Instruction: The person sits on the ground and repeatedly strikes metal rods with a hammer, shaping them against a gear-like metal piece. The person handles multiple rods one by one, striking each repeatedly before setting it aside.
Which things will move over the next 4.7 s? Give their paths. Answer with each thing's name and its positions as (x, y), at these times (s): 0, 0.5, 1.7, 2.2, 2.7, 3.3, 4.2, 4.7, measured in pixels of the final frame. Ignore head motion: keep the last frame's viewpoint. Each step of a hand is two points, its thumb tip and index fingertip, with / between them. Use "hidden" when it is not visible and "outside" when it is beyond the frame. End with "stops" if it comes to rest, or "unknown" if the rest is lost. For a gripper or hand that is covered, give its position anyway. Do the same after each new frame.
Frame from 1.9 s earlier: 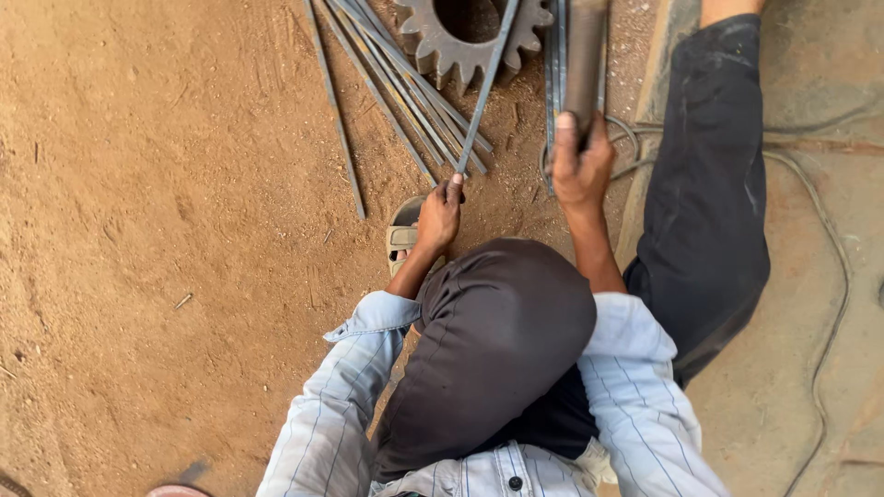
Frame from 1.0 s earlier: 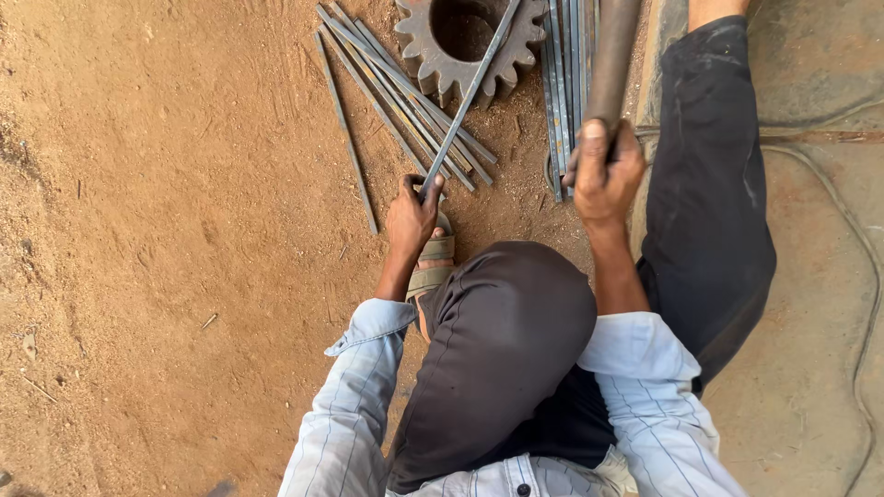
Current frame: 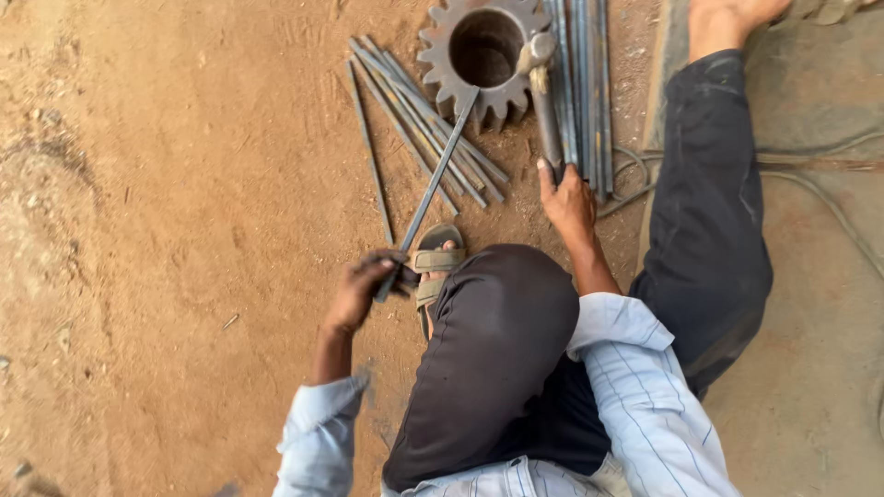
hammer with wooden handle: (544, 110) (541, 112) (564, 172) hidden hidden (660, 104) (566, 117) (567, 121)
square steel rod: (432, 186) (468, 24) (563, 78) (578, 88) (548, 118) (506, 113) (499, 113) (496, 84)
left hand: (390, 257)/(407, 250) (499, 59)/(487, 62) (527, 79)/(564, 70) (538, 79)/(568, 86) (525, 116)/(554, 134) (500, 144)/(502, 181) (483, 170)/(502, 193) (498, 89)/(523, 103)
right hand: (544, 165)/(558, 174) (540, 171)/(551, 182) (548, 170)/(562, 172) (550, 171)/(562, 171) (542, 175)/(553, 179) (604, 160)/(593, 152) (567, 175)/(579, 194) (559, 172)/(573, 188)

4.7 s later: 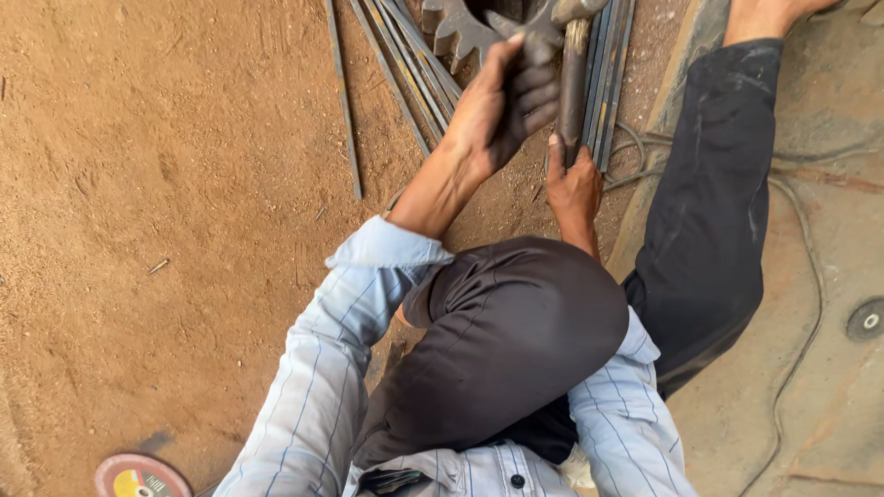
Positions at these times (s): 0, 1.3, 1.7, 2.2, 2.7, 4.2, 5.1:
hammer with wooden handle: (572, 83) (576, 38) (578, 34) (580, 66) (561, 53) hidden (611, 78)
square steel rod: (514, 30) (603, 39) (600, 33) (526, 24) (520, 45) (617, 48) (504, 68)
left hand: (517, 37)/(540, 60) (576, 50)/(625, 60) (576, 39)/(632, 40) (498, 83)/(491, 130) (500, 92)/(491, 138) (583, 37)/(621, 45) (474, 139)/(466, 172)
right hand: (554, 141)/(563, 160) (549, 147)/(567, 141) (546, 149)/(568, 143) (580, 135)/(561, 146) (555, 127)/(570, 138) (536, 148)/(556, 135) (583, 147)/(574, 137)

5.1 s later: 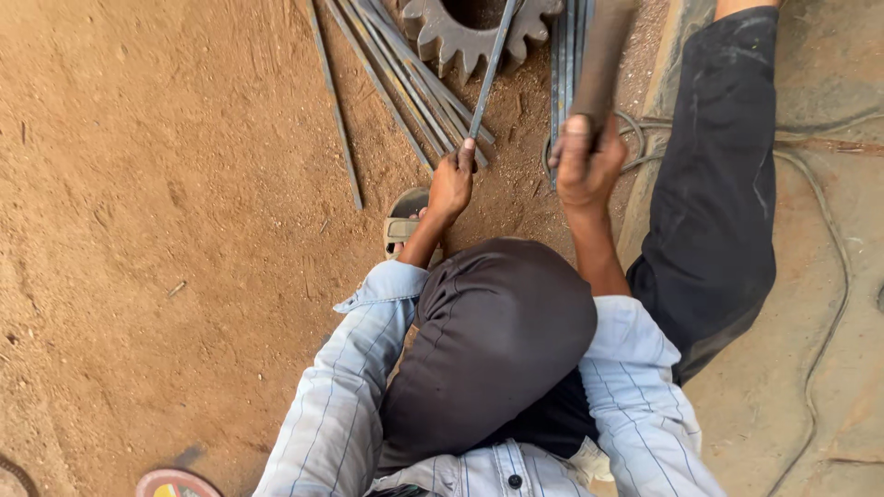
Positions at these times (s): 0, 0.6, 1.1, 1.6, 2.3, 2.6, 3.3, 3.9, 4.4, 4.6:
hammer with wooden handle: (599, 66) (541, 68) (616, 43) (561, 58) (553, 26) (558, 42) (571, 80) (576, 72) (563, 72) (561, 74)
square steel rod: (493, 66) (494, 62) (492, 54) (499, 43) (583, 54) (589, 52) (496, 80) (527, 62) (581, 69) (581, 69)
square steel rod: (412, 66) (412, 66) (412, 66) (412, 66) (412, 66) (412, 66) (412, 66) (412, 66) (397, 51) (395, 45)
left hand: (469, 140)/(465, 173) (459, 139)/(471, 168) (458, 128)/(449, 174) (454, 134)/(457, 174) (557, 31)/(591, 58) (563, 37)/(593, 67) (473, 146)/(485, 170) (526, 131)/(521, 113) (480, 106)/(455, 126) (478, 103)/(450, 99)
right hand: (576, 139)/(568, 130) (536, 137)/(540, 154) (576, 129)/(566, 126) (547, 129)/(552, 148) (533, 141)/(553, 133) (528, 141)/(551, 122) (563, 134)/(547, 142) (565, 134)/(562, 142) (553, 135)/(569, 151) (551, 139)/(562, 155)

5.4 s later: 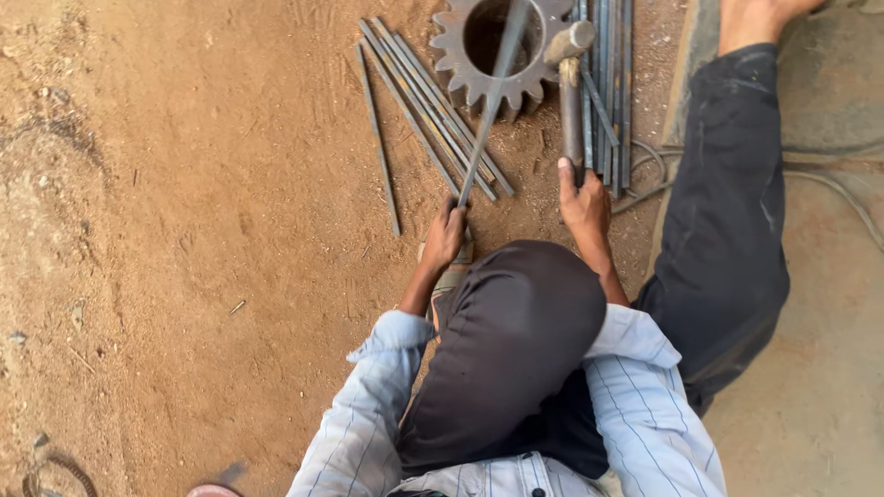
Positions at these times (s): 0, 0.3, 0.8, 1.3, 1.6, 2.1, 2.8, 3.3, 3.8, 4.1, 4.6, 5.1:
hammer with wooden handle: (570, 105) (575, 106) (567, 89) (528, 99) (534, 102) (565, 93) (549, 91) (533, 96) (531, 99) (555, 106) (552, 119) (565, 132)
square steel rod: (493, 99) (487, 156) (478, 155) (474, 157) (470, 157) (473, 166) (471, 156) (466, 156) (466, 155) (465, 154) (461, 156) (497, 66)
left hand: (460, 205)/(466, 209) (458, 230)/(460, 255) (443, 236)/(456, 256) (446, 235)/(461, 259) (441, 240)/(457, 258) (431, 250)/(451, 257) (420, 267)/(441, 272) (420, 252)/(440, 257) (421, 253)/(440, 257) (413, 264)/(432, 267) (429, 232)/(449, 238) (475, 155)/(487, 172)
right hand: (561, 162)/(571, 178) (570, 160)/(565, 187) (562, 153)/(567, 179) (539, 176)/(550, 182) (536, 179)/(549, 181) (561, 174)/(566, 182) (552, 180)/(557, 184) (543, 178)/(549, 187) (540, 177)/(546, 193) (557, 169)/(547, 186) (554, 167)/(547, 188) (576, 170)/(548, 188)

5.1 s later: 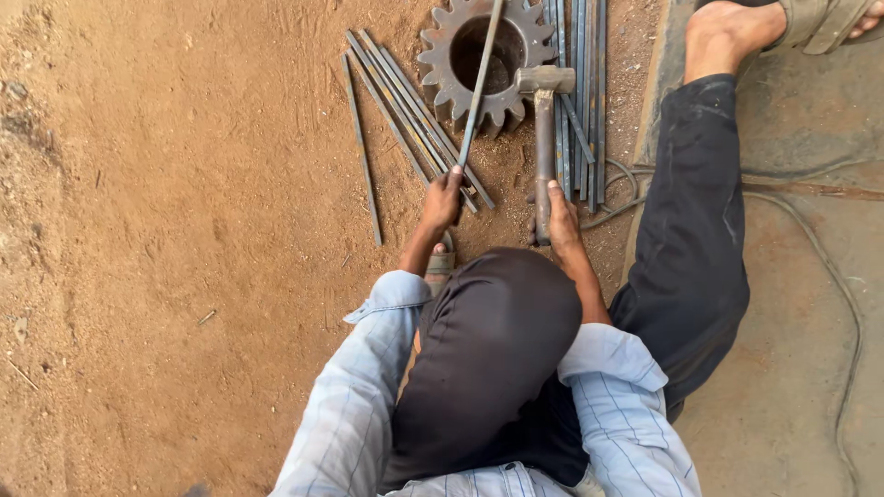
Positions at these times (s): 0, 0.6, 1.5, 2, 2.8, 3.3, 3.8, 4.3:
hammer with wooden handle: (544, 149) (549, 203) (553, 210) (548, 146) (636, 105) (560, 116) (552, 78) (554, 93)
square steel rod: (481, 83) (536, 66) (552, 83) (505, 113) (503, 119) (497, 104) (557, 87) (570, 97)
left hand: (458, 167)/(469, 185) (519, 74)/(570, 61) (525, 75)/(580, 87) (485, 175)/(486, 200) (475, 197)/(473, 218) (475, 185)/(475, 213) (536, 80)/(588, 92) (547, 78)/(581, 124)
right hand: (555, 185)/(528, 202) (563, 186)/(536, 203) (567, 188)/(543, 205) (568, 176)/(539, 201) (601, 156)/(596, 149) (547, 175)/(562, 182) (543, 188)/(565, 172) (538, 192)/(559, 169)

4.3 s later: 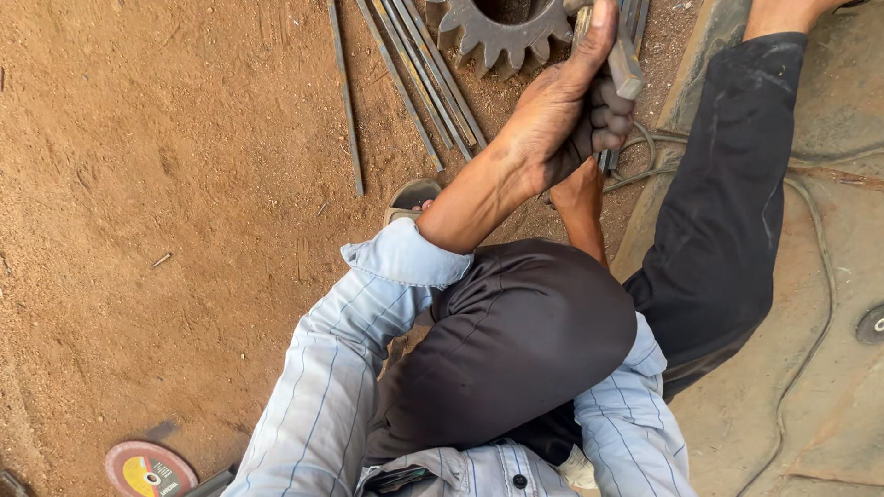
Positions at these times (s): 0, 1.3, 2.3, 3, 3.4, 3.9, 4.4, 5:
hammer with wooden handle: (581, 28) (698, 62) (569, 63) (570, 38) (572, 33) (586, 73) (578, 56) hidden
square steel rod: (619, 52) (528, 34) (539, 53) (609, 28) (614, 30) (516, 45) (511, 57) (546, 66)
left hand: (596, 24)/(624, 89) (479, 139)/(471, 179) (506, 125)/(542, 138) (588, 46)/(637, 63) (600, 34)/(623, 84) (481, 132)/(487, 152) (469, 151)/(465, 165) (509, 133)/(539, 150)
right hand: (545, 149)/(571, 123) (634, 139)/(613, 136) (545, 140)/(557, 149) (536, 151)/(564, 131) (532, 147)/(565, 130) (576, 137)/(558, 153) (576, 125)/(585, 124) unknown

